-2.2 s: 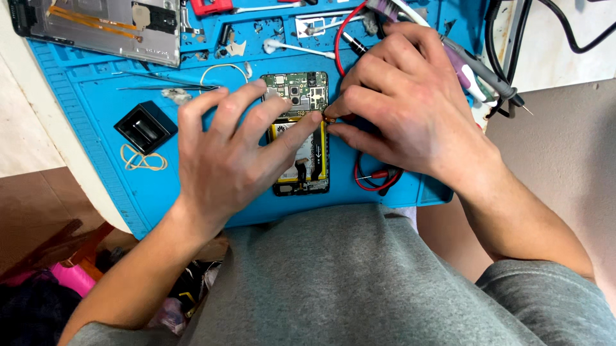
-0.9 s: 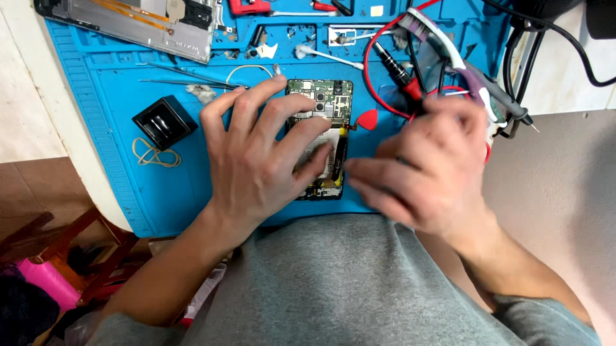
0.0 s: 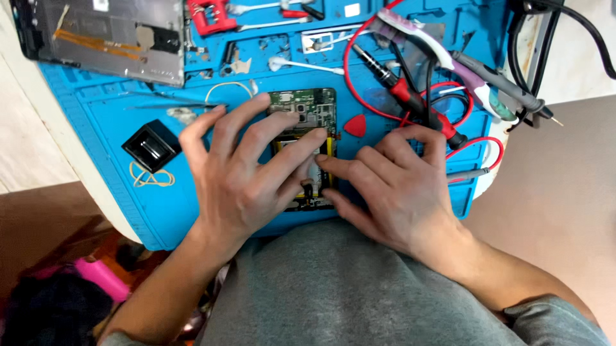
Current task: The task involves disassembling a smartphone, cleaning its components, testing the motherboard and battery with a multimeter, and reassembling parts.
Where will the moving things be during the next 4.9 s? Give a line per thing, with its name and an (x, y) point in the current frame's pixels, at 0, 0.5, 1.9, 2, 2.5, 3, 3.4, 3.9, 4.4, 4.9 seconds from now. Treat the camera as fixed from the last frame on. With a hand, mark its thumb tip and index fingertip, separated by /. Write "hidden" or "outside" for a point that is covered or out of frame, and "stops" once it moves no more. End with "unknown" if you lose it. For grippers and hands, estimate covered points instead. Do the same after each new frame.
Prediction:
left hand: (302, 140)/(321, 131) (312, 145)/(327, 130) (318, 150)/(323, 131) (320, 153)/(325, 128) (322, 155)/(326, 129) (322, 155)/(326, 128) (316, 140)/(326, 129) (315, 147)/(318, 129) (310, 129)/(326, 132) (293, 145)/(297, 129)
right hand: (322, 186)/(323, 157) (323, 194)/(327, 166) (328, 184)/(324, 153) (327, 184)/(324, 152) (325, 185)/(325, 152) (324, 191)/(327, 158) (325, 191)/(327, 157) (327, 188)/(327, 161) (325, 186)/(325, 162) (331, 188)/(332, 173)

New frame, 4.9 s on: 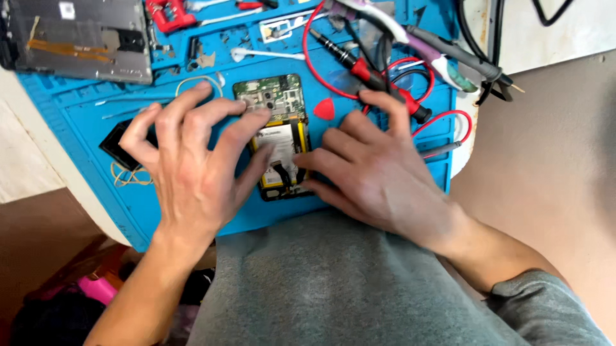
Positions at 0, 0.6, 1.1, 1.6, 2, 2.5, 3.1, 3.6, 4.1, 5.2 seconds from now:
narrow black flex ribbon cable: (282, 172) (282, 172) (282, 172) (282, 172) (276, 157) (274, 153) (277, 150) stops
left hand: (262, 132)/(261, 115) (267, 170)/(256, 154) (273, 186)/(257, 156) (266, 175)/(248, 174) (270, 162)/(268, 148) (277, 155)/(266, 127) (263, 149)/(265, 120) (268, 145)/(265, 118) stops
right hand: (301, 173)/(301, 157) (302, 193)/(297, 181) (302, 204)/(299, 186) (297, 205)/(319, 191) (299, 201)/(306, 188) (303, 200)/(306, 185) (302, 195)/(308, 180) stops

